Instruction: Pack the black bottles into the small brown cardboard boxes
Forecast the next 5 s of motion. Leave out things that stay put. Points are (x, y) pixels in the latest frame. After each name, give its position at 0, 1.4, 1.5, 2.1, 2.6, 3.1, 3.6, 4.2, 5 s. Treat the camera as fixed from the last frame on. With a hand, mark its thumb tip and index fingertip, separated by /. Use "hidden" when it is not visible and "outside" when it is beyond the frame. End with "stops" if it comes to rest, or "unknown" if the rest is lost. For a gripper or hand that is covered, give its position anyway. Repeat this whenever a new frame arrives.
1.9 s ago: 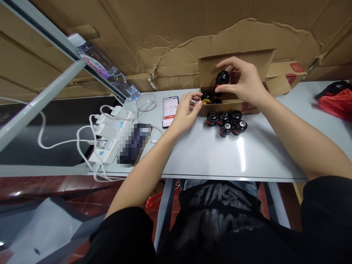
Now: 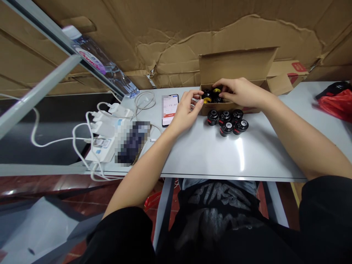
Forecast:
black bottle with yellow base: (213, 117) (223, 97) (226, 88) (229, 89) (228, 87) (242, 71) (247, 76) (236, 78) (230, 84)
left hand: (203, 100)/(203, 94) (203, 101)/(204, 94) (203, 101)/(204, 94) (205, 99)/(203, 92) (205, 133)/(209, 130) (204, 127)/(203, 132) (208, 128)/(210, 131) (214, 123)/(213, 123) (213, 109)/(212, 105)
right hand: (218, 96)/(210, 89) (213, 101)/(210, 100) (217, 93)/(217, 89) (222, 96)/(221, 87) (224, 88)/(225, 81) (245, 62)/(230, 71) (252, 60)/(223, 78) (241, 67)/(231, 70) (225, 71)/(230, 80)

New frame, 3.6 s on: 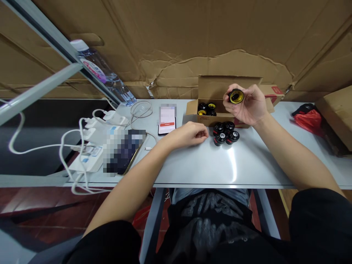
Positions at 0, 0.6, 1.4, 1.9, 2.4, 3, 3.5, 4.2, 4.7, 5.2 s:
black bottle with yellow base: (237, 96) (228, 97) (223, 102) (225, 103) (216, 111) (214, 121) (236, 103) (298, 113) (291, 116) (289, 116)
left hand: (202, 138)/(205, 140) (208, 133)/(208, 134) (208, 121)/(207, 117) (208, 121)/(205, 113) (205, 115)/(204, 111) (211, 124)/(210, 114) (200, 115)/(203, 112) (203, 118)/(204, 118) (204, 122)/(208, 122) (218, 144)/(223, 134)
right hand: (240, 85)/(217, 95) (232, 89)/(223, 90) (219, 90)/(223, 98) (222, 87)/(223, 99) (211, 104)/(218, 105) (209, 108)/(210, 114) (236, 94)/(232, 98) (289, 117)/(299, 107) (285, 121)/(291, 111) (237, 139)/(236, 130)

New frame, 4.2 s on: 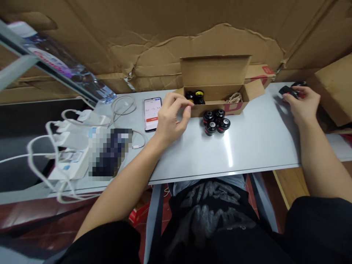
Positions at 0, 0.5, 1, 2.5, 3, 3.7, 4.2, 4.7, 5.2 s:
black bottle with yellow base: (289, 92) (283, 97) (280, 96) stops
black bottle with yellow base: (211, 128) (211, 128) (211, 128) (218, 76) (213, 80) (212, 80) (210, 83) (211, 87) (210, 89)
left hand: (189, 107)/(191, 107) (192, 112)/(196, 111) (210, 134)/(214, 123) (190, 106)/(190, 98) (189, 107)/(187, 96) stops
right hand: (281, 98)/(290, 86) (277, 103)/(283, 92) (228, 127)/(227, 117) (208, 87)/(210, 75) (211, 84)/(205, 83) (205, 89)/(207, 84) (206, 86)/(204, 85) (205, 95)/(203, 85) (205, 96)/(202, 86)

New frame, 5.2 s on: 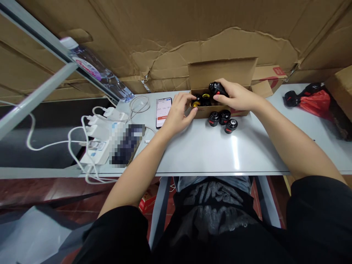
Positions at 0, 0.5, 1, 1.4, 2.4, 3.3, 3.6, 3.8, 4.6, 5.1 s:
black bottle with yellow base: (217, 90) (218, 86) (220, 86) (218, 86) (224, 95) (218, 101) stops
black bottle with yellow base: (213, 119) (213, 119) (213, 119) (213, 119) (213, 119) (213, 119) (212, 119) (210, 119) (205, 121) (231, 79)
right hand: (211, 97)/(210, 87) (212, 92)/(210, 85) (210, 95)/(211, 86) (212, 92)/(209, 86) (219, 99)/(216, 91) (215, 96)/(211, 97) (210, 118)/(208, 116) (206, 126)/(201, 126) (203, 125)/(197, 127) (223, 82)/(226, 76)

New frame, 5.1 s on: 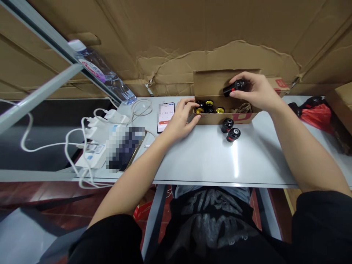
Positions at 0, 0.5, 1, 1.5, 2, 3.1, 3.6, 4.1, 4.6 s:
black bottle with yellow base: (235, 88) (230, 92) (230, 94) (229, 94) (230, 96) (227, 96) (230, 97) (225, 99) (218, 103)
right hand: (228, 91)/(230, 85) (223, 99)/(222, 90) (226, 100)/(220, 93) (226, 101)/(220, 91) (224, 102)/(220, 96) (222, 103)/(220, 95) (226, 103)/(221, 96) (219, 104)/(218, 96) (222, 105)/(218, 100)

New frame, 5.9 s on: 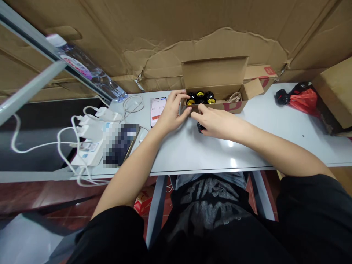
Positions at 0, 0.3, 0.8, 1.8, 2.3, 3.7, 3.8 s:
black bottle with yellow base: (202, 126) (199, 122) (226, 82) (227, 85) (226, 89) (224, 84) (223, 86)
right hand: (205, 125)/(193, 118) (200, 125)/(195, 129) (219, 93)/(220, 83) (221, 96)/(220, 87) (223, 100)/(220, 91) (218, 98)/(218, 85) (218, 98)/(219, 85)

